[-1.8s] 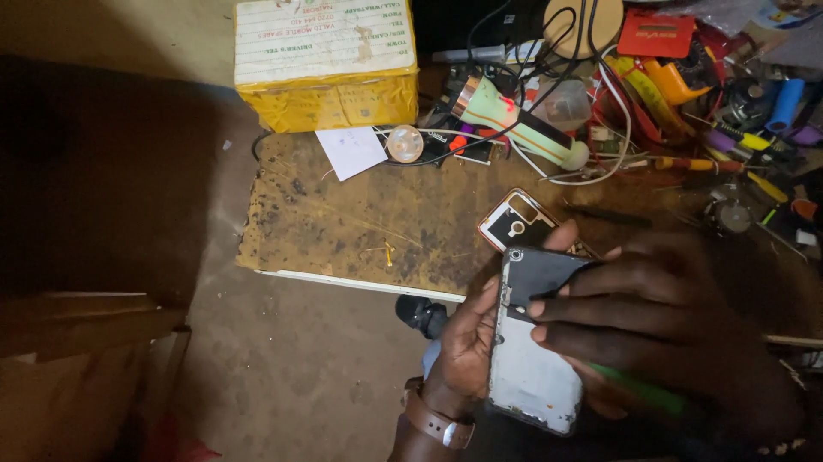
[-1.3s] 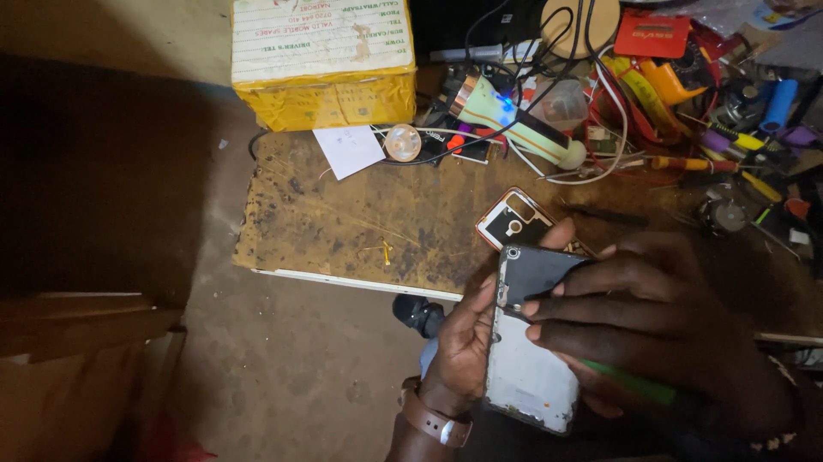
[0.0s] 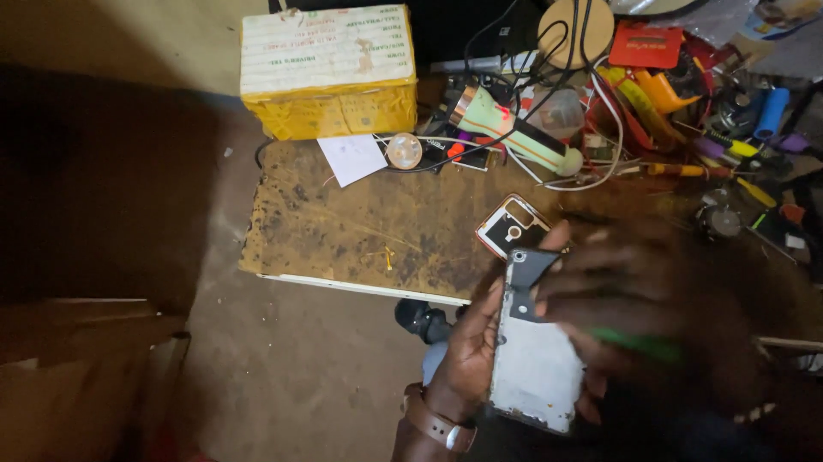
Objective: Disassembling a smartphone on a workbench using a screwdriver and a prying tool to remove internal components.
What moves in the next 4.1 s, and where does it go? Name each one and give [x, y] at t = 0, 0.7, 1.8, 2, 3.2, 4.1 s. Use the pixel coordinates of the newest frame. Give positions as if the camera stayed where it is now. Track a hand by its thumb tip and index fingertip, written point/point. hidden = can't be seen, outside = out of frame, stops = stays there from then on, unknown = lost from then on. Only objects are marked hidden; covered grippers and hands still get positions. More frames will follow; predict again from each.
left hand: [499, 289]/[527, 277] [495, 288]/[516, 259] [490, 281]/[522, 270] [489, 280]/[522, 268] [495, 276]/[543, 264] [495, 278]/[535, 265]
right hand: [577, 345]/[543, 315] [574, 318]/[540, 296] [579, 361]/[531, 317] [567, 342]/[531, 319] [588, 361]/[535, 304] [594, 358]/[530, 307]

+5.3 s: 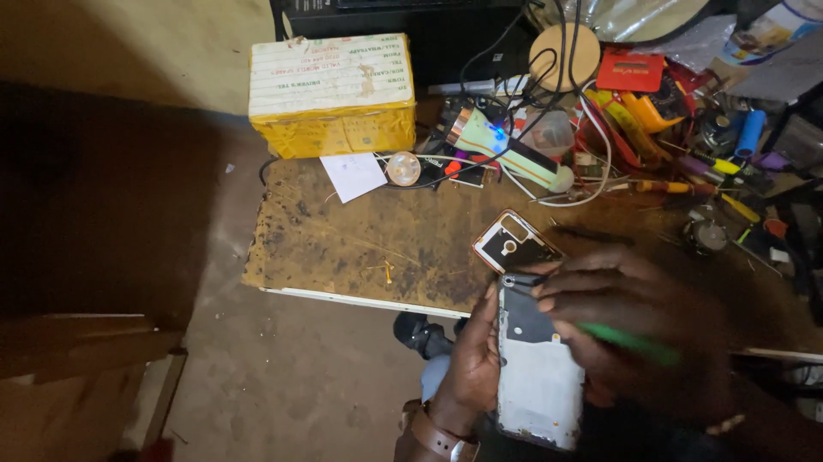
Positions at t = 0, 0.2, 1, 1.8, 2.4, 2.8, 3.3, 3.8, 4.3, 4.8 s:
smartphone with back cover removed: [540, 359] [550, 360] [552, 366] stops
green-handled screwdriver: [620, 339] [662, 292] [630, 305] [637, 311] [639, 315] [636, 319] [638, 320] [637, 320] [629, 330] [627, 341]
left hand: [494, 292]/[518, 274] [511, 329]/[512, 288] [518, 341]/[515, 297] [515, 343]/[511, 303] [519, 336]/[513, 298] [525, 346]/[511, 301] [528, 344]/[513, 300] [525, 347]/[511, 299] [509, 305]/[544, 287] [516, 340]/[508, 299]
right hand: [553, 324]/[543, 312] [601, 294]/[583, 277] [588, 326]/[573, 297] [586, 309]/[561, 290] [585, 323]/[578, 294] [572, 310]/[543, 301] [576, 315]/[553, 302] [583, 334]/[574, 308] [571, 323]/[550, 311] [568, 333]/[541, 320]

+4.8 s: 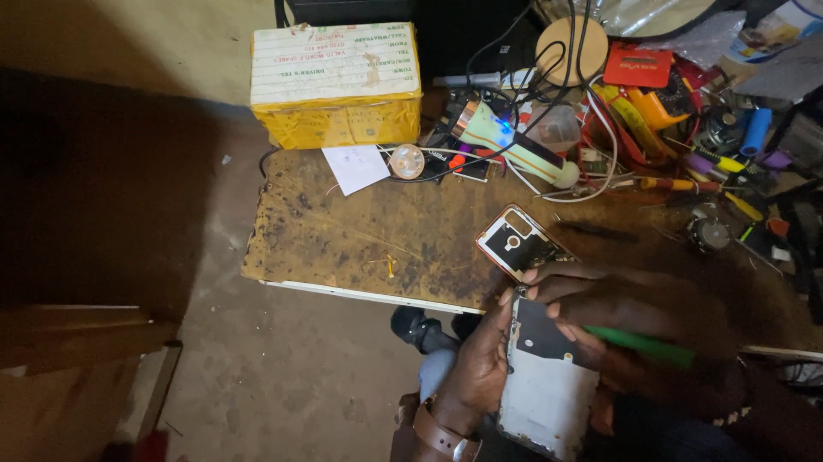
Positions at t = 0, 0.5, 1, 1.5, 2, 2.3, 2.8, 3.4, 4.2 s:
smartphone with back cover removed: [550, 370] [546, 371] [546, 370] [547, 369] [544, 374] [550, 372] [556, 379] [556, 384] [557, 389]
green-handled screwdriver: [633, 341] [627, 352] [635, 360] [636, 354] [630, 341] [644, 338] [637, 295] [634, 285] [637, 275]
left hand: [516, 339]/[509, 298] [503, 301]/[531, 278] [505, 296]/[531, 285] [504, 333]/[510, 287] [503, 300]/[523, 302] [508, 301]/[531, 286] [519, 315]/[542, 285] [543, 370]/[523, 305] [551, 374]/[533, 309]
right hand: [573, 333]/[545, 320] [560, 345]/[542, 337] [570, 344]/[548, 322] [570, 341]/[545, 324] [565, 342]/[551, 340] [584, 334]/[560, 318] [592, 315]/[568, 296] [589, 310]/[567, 296] [592, 308]/[571, 306]

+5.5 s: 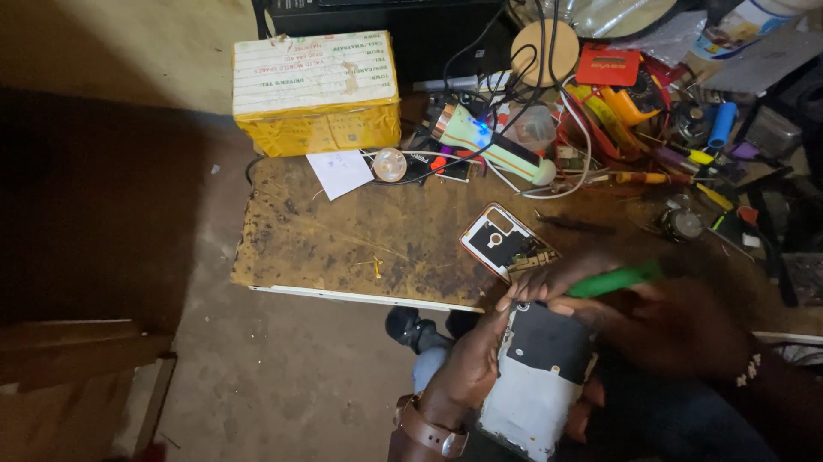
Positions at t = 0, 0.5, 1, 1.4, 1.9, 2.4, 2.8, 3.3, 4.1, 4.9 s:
smartphone with back cover removed: [538, 377] [541, 379] [540, 382] [542, 379] [539, 375] [539, 376] [542, 380] [543, 383] [511, 355] [527, 342]
green-handled screwdriver: [607, 282] [605, 278] [606, 276] [622, 284] [623, 287] [608, 270] [608, 266] [605, 268] [574, 307] [555, 298]
left hand: [534, 368]/[508, 293] [527, 357]/[513, 297] [529, 361]/[513, 299] [513, 318]/[553, 307] [513, 327]/[520, 291] [530, 366]/[513, 291] [505, 338]/[515, 304] [518, 346]/[519, 305] [473, 309]/[483, 281] [486, 323]/[486, 285]
right hand: [563, 303]/[547, 296] [565, 309]/[546, 298] [564, 306]/[543, 303] [572, 316]/[559, 314] [573, 310]/[559, 308] [564, 299]/[547, 291] [566, 302]/[545, 299] [563, 307]/[544, 309] [506, 330]/[474, 319] [527, 299]/[506, 273]

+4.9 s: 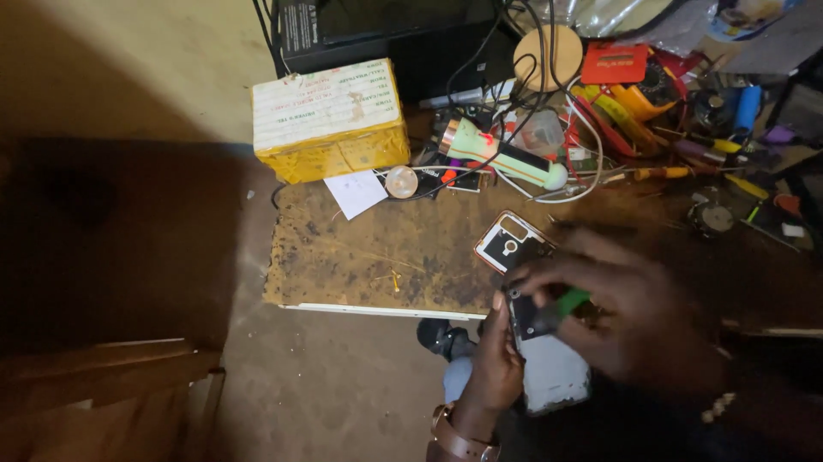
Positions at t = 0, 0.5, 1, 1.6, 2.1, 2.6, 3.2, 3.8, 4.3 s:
smartphone with back cover removed: [550, 349] [548, 360] [551, 377] [555, 389] [518, 343] [528, 374] [555, 362] [554, 375] [553, 377]
green-handled screwdriver: [563, 305] [540, 325] [537, 336] [536, 352] [570, 377] [595, 338] [627, 289] [624, 333] [605, 349]
left hand: [507, 332]/[505, 293] [528, 324]/[520, 283] [501, 296]/[549, 266] [506, 297]/[527, 323] [464, 287]/[523, 265] [475, 292]/[542, 285] [526, 339]/[520, 295] [531, 355]/[506, 309] [507, 307]/[533, 293]
right hand: [536, 308]/[513, 284] [522, 312]/[501, 299] [522, 322]/[527, 321] [511, 319]/[523, 311] [541, 332]/[543, 346] [638, 276]/[618, 273] [604, 291]/[567, 257] [567, 340]/[544, 309] [553, 348]/[527, 316]

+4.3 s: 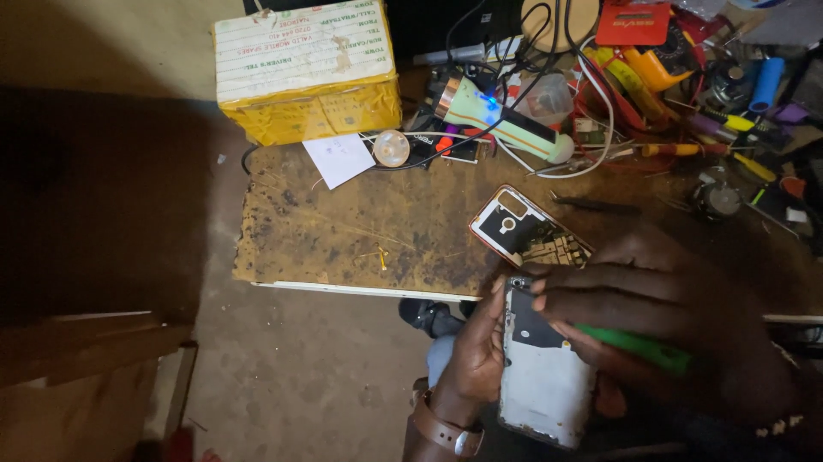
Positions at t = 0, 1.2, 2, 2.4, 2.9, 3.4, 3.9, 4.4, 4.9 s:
smartphone with back cover removed: [547, 362] [549, 357] [554, 358] [554, 359] [558, 357] [554, 356] [556, 359] [541, 343] [527, 340]
green-handled screwdriver: [625, 344] [628, 340] [643, 341] [636, 343] [639, 334] [633, 336] [657, 333] [644, 262] [682, 306]
left hand: [502, 289]/[529, 274] [506, 322]/[502, 276] [513, 325]/[509, 277] [534, 329]/[506, 279] [512, 316]/[510, 275] [540, 331]/[505, 275] [551, 354]/[504, 280] [481, 268]/[553, 221] [467, 271]/[531, 245]
right hand: [564, 341]/[537, 305] [563, 330]/[537, 302] [569, 331]/[546, 305] [569, 332]/[549, 313] [570, 328]/[547, 299] [569, 323]/[544, 298] [576, 320]/[563, 308] [593, 261]/[578, 235] [613, 301]/[588, 291]

